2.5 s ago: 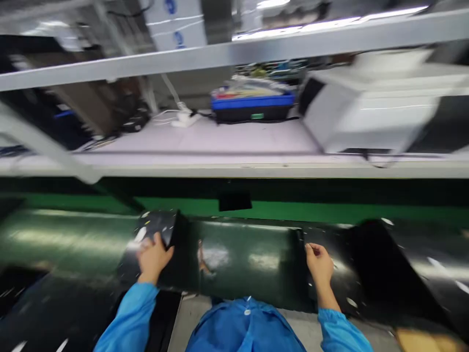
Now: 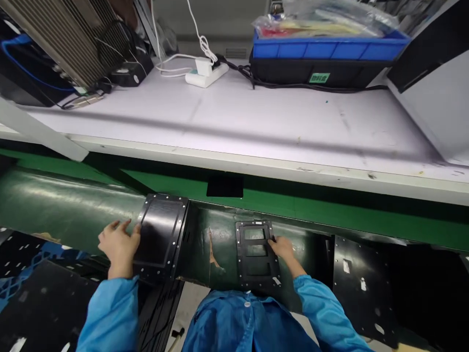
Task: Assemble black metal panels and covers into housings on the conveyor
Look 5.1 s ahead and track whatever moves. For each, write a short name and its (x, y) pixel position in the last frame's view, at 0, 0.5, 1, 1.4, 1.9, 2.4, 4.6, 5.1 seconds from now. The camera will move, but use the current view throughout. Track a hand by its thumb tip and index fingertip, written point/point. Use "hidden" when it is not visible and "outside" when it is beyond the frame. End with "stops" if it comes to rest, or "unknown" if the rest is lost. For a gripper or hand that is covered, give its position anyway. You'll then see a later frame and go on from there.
black metal cover with white label: (160, 233) (170, 247) (170, 247) (170, 247) (170, 247) (170, 247) hidden hidden
thin glossy black panel: (225, 185) (232, 206) (241, 232) (249, 256) (258, 244) (252, 254) stops
right hand: (270, 241)/(272, 245) (271, 265)/(272, 260) (272, 273)/(275, 270) (273, 264)/(272, 253) (275, 265)/(272, 272) (270, 258)/(270, 258) (261, 247)/(266, 239) (263, 243)/(265, 245)

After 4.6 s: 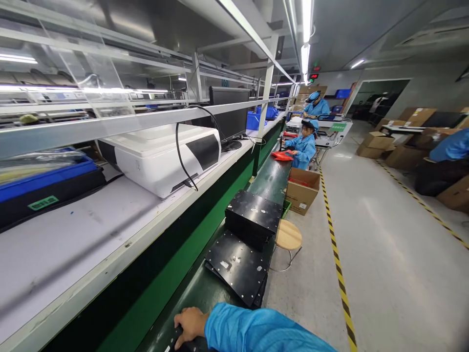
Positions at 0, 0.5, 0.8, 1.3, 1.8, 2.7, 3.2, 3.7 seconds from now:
black metal cover with white label: hidden hidden hidden hidden hidden outside outside (235, 258)
right hand: (176, 348)/(174, 330) (176, 338)/(180, 335) (175, 341)/(178, 333) (187, 342)/(192, 341) outside outside/(201, 349) (211, 326)/(215, 320) (244, 254)/(244, 244)

